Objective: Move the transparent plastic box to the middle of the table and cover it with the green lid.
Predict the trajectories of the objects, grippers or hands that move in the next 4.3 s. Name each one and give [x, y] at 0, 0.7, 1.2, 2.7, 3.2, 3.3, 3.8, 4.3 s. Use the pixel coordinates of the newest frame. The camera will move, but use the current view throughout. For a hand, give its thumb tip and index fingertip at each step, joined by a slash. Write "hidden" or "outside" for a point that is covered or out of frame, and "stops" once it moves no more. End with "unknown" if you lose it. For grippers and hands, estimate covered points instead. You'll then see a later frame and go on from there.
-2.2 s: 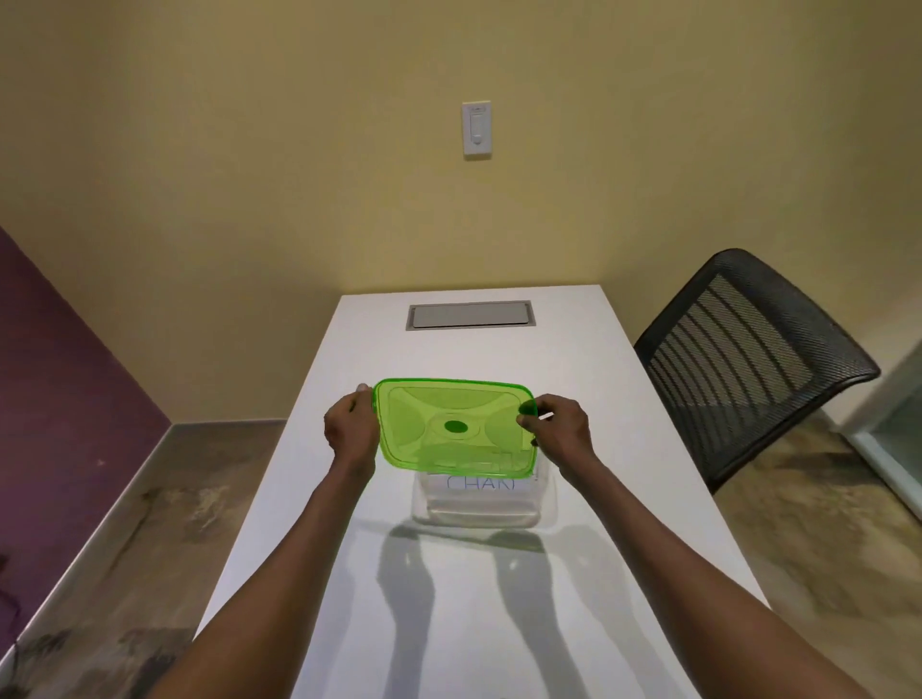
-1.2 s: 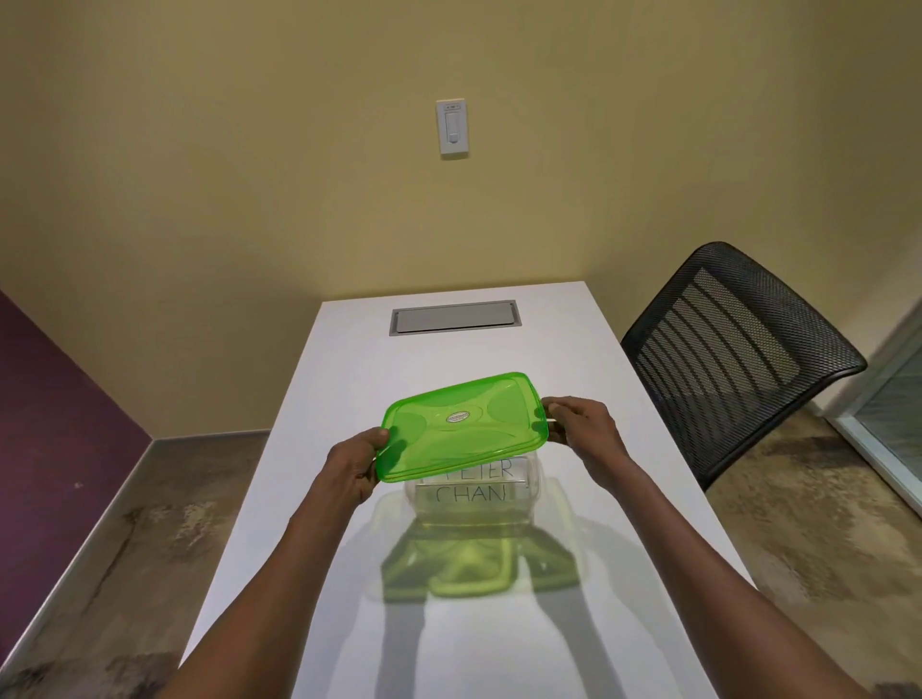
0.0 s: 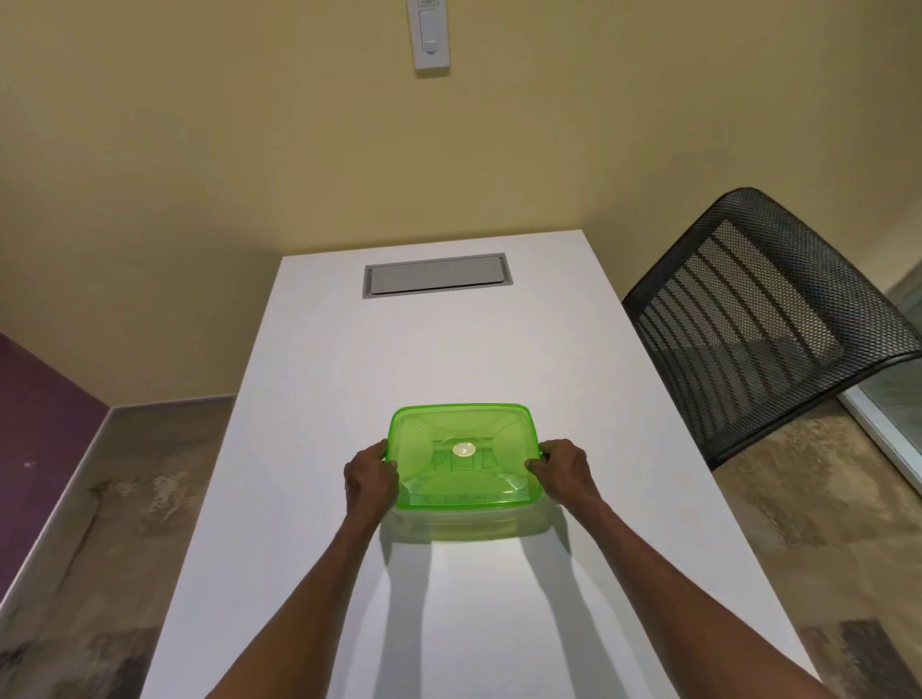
left hand: [390, 465]/[386, 444] [394, 479]/[385, 470] [398, 495]/[399, 503] [470, 495]/[437, 464] [477, 497]/[440, 458] [493, 485]/[447, 440] [535, 464]/[496, 413] [534, 464]/[498, 415]
right hand: [528, 465]/[541, 470] [524, 492]/[539, 449] [524, 493]/[541, 492] [526, 491]/[543, 487] [526, 495]/[539, 493] [525, 483]/[544, 489] [517, 402]/[531, 423] [508, 408]/[526, 413]

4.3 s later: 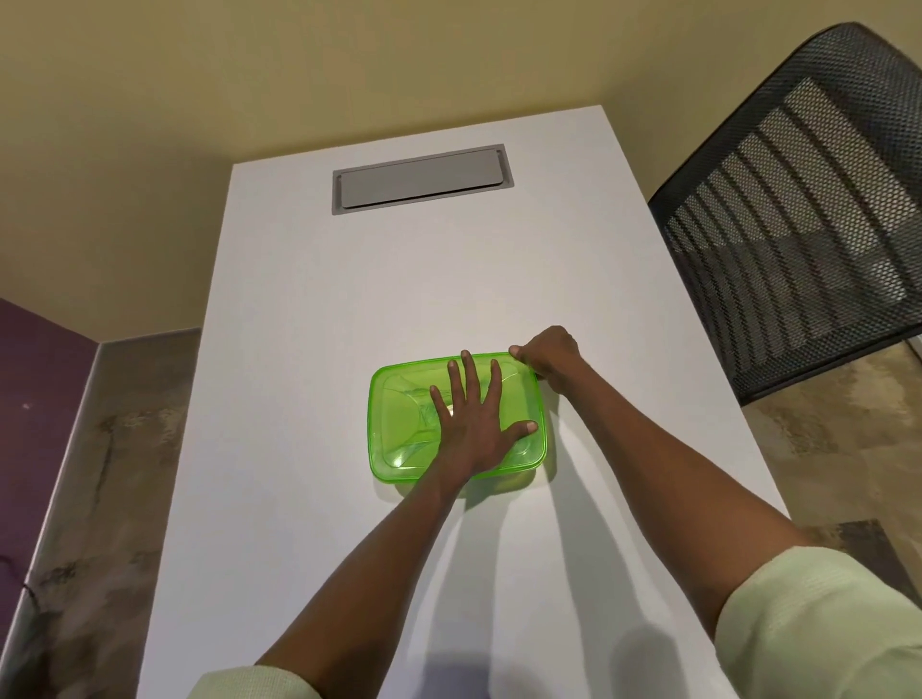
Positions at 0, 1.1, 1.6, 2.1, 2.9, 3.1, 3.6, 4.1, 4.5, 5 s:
left hand: [537, 421]/[493, 362] [503, 410]/[434, 359] [501, 410]/[435, 362] [369, 377]/[382, 398] [372, 394]/[364, 417] [371, 429]/[376, 442] [378, 477]/[381, 470] [372, 482]/[373, 477] [398, 460]/[377, 437] [488, 457]/[477, 413]
right hand: [506, 351]/[527, 357] [464, 353]/[493, 363] [458, 357]/[479, 357] [381, 366]/[408, 374] [384, 378]/[391, 374] [386, 441]/[396, 447] [391, 495]/[390, 498] [389, 498]/[391, 503] [463, 457]/[463, 470] [527, 449]/[543, 460]

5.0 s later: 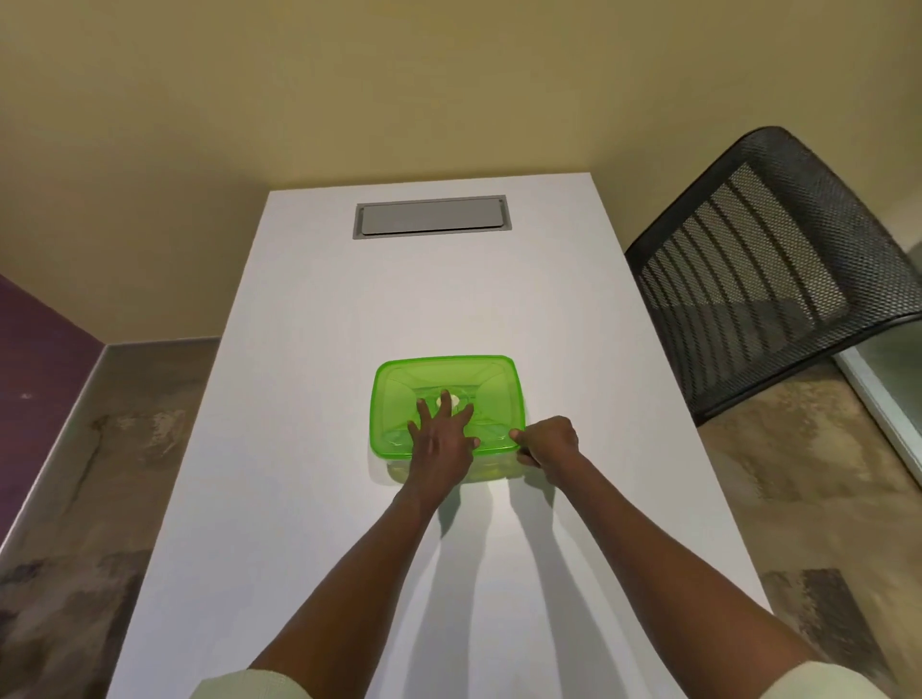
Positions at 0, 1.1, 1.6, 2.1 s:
left hand: [475, 439]/[469, 403] [441, 392]/[423, 362] stops
right hand: [509, 435]/[522, 444] [450, 392]/[468, 359] stops

